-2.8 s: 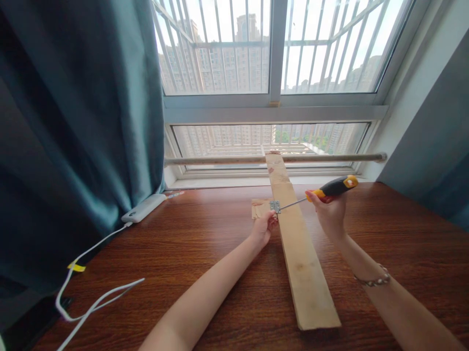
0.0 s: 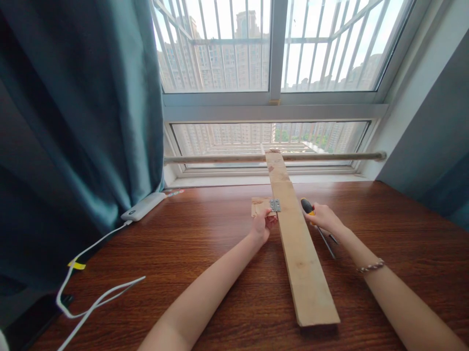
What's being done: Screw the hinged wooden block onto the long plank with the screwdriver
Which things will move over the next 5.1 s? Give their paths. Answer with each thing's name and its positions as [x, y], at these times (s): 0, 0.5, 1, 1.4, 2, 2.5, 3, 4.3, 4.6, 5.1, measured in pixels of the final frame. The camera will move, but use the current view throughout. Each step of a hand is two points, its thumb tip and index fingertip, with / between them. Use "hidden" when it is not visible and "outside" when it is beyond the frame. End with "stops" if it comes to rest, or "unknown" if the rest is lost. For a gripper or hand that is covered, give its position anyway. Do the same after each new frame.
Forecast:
black and yellow screwdriver: [314, 216] [312, 218] [312, 218] [314, 221] [314, 221] [314, 221] [314, 221] [321, 189] [314, 187] [312, 187]
right hand: [307, 215]/[312, 213] [307, 219]/[311, 215] [305, 218]/[311, 215] [323, 227]/[329, 226] [302, 211]/[305, 210] [276, 208]/[276, 208] [276, 209]/[275, 209] [318, 187]/[318, 190] [312, 184]/[313, 185] [308, 185]/[310, 187]

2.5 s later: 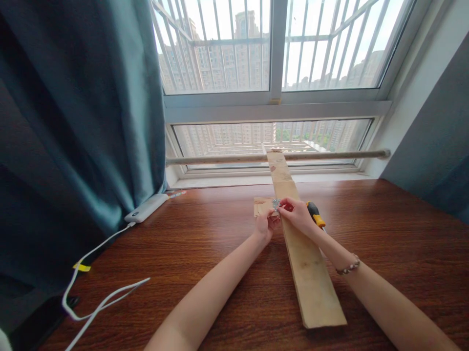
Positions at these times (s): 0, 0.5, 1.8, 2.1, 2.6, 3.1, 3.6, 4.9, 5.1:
black and yellow screwdriver: [318, 219] [318, 219] [324, 189] [317, 186] [315, 186] [314, 184] [309, 185] [316, 186] [314, 186]
right hand: [278, 208]/[279, 208] [278, 209]/[277, 209] [321, 187]/[321, 190] [315, 184]/[316, 185] [311, 184]/[313, 186] [305, 186]/[308, 184] [303, 193]/[307, 186] [303, 192]/[308, 189] [301, 193]/[307, 190]

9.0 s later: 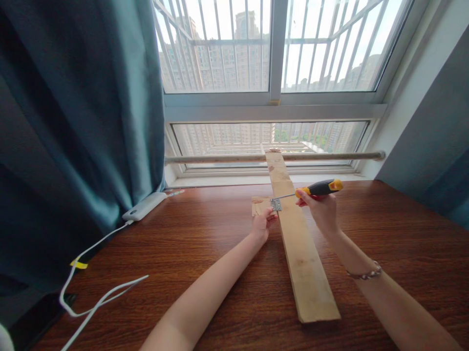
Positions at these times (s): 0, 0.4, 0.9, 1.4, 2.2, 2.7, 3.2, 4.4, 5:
black and yellow screwdriver: [311, 190] [316, 190] [313, 191] [320, 188] [318, 187] [314, 189] [312, 189] [328, 223] [327, 223]
right hand: [298, 191]/[300, 192] [304, 188]/[305, 193] [301, 189]/[303, 196] [308, 186]/[310, 191] [305, 186]/[308, 189] [303, 188]/[305, 189] [301, 189]/[303, 190] [318, 215]/[321, 211] [318, 216]/[320, 212]

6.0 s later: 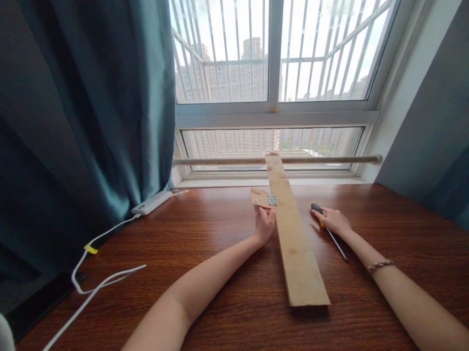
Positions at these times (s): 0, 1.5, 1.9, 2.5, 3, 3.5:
small wooden block with metal hinge: [260, 198] [267, 192] [284, 196] stops
left hand: [272, 207]/[267, 203] [273, 209]/[270, 198] [277, 212]/[280, 202] [277, 211]/[281, 203] [278, 211]/[272, 204] [279, 212]/[275, 205]
right hand: [313, 212]/[317, 213] [321, 205]/[322, 214] [304, 207]/[302, 196] [299, 211]/[292, 202] [298, 210]/[297, 201] [295, 212]/[291, 216]

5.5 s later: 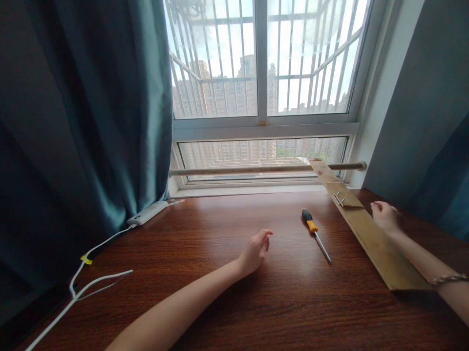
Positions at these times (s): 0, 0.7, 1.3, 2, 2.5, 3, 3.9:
left hand: [269, 239]/[274, 240] [257, 282]/[253, 241] [262, 296]/[260, 283] [265, 280]/[262, 276] [274, 281]/[266, 275] [265, 276]/[253, 264] [268, 274]/[254, 266]
right hand: [366, 205]/[365, 207] [257, 291]/[243, 254] [246, 349]/[228, 308] [244, 345]/[230, 309] [244, 340]/[230, 310] stops

